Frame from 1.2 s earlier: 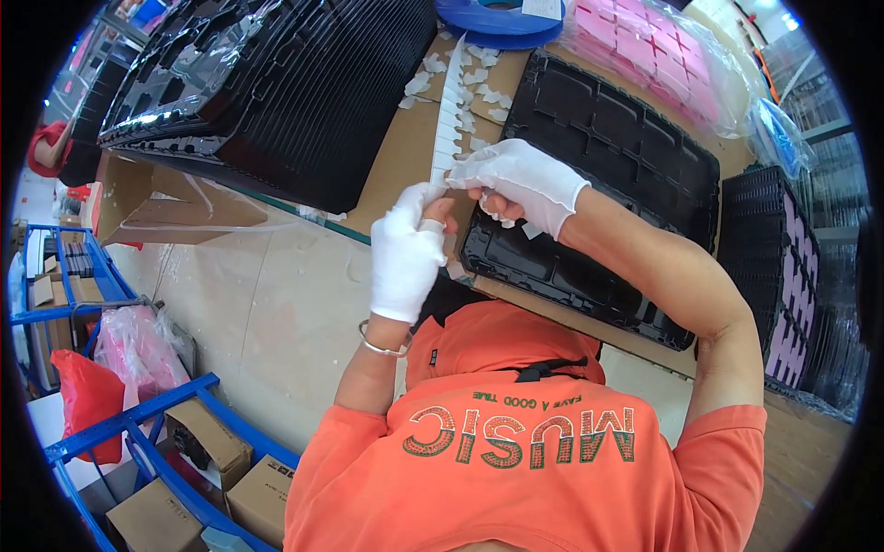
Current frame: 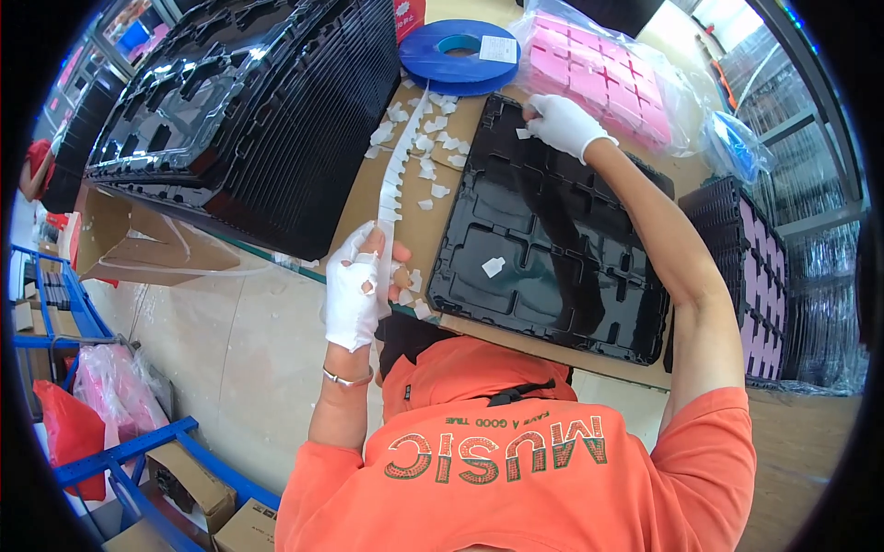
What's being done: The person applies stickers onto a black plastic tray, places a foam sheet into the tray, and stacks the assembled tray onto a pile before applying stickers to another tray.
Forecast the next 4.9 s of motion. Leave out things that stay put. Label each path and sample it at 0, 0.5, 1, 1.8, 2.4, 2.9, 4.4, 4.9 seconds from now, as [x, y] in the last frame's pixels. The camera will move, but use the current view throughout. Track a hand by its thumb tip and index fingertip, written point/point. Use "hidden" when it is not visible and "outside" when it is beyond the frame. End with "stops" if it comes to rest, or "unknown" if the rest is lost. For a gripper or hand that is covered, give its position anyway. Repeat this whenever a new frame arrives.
white sticker strip: [395, 172] [399, 186] [400, 185] [403, 181] [406, 169] [387, 168] [393, 154] [378, 159]
small white sticker: hidden hidden hidden hidden [411, 202] [499, 165] [647, 197] [647, 197]
small white sticker: hidden hidden hidden hidden hidden hidden [394, 194] [637, 313]
left hand: [377, 228]/[391, 225] [390, 241]/[399, 231] [385, 241]/[402, 226] [392, 226]/[401, 221] [397, 222]/[409, 217] [377, 237]/[378, 217] [376, 223]/[366, 201] [350, 232]/[341, 215]
right hand: [524, 130]/[530, 126] [482, 133]/[463, 112] [421, 247]/[402, 236] [538, 144]/[515, 136] [420, 203]/[421, 214] [517, 163]/[525, 171] [406, 197]/[415, 207] [648, 308]/[646, 314]

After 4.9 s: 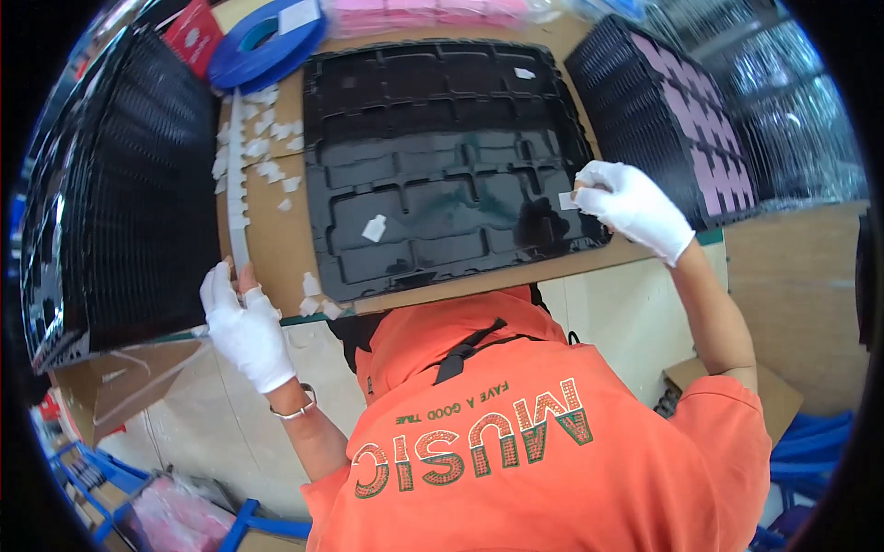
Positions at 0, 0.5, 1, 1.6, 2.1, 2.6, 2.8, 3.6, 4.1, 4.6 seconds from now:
small white sticker: [524, 73] [524, 73] [524, 73] [524, 73] [524, 73] [522, 79] [504, 73] [396, 48] [256, 203] hidden
left hand: [241, 272]/[226, 261] [398, 238]/[421, 209] [458, 211]/[467, 194] [565, 222]/[557, 213] [537, 189]/[536, 185] [513, 81]/[507, 78] [511, 80]/[504, 75] [380, 43]/[380, 51] [245, 213]/[250, 207] [373, 239]/[371, 232]
right hand: [577, 191]/[580, 197] [605, 231]/[590, 208] [598, 235]/[576, 207] [617, 259]/[613, 240] [616, 261]/[614, 244] [592, 261]/[589, 242] [593, 258]/[591, 239] [598, 255]/[594, 238] [584, 249]/[575, 230] [556, 253]/[546, 231]

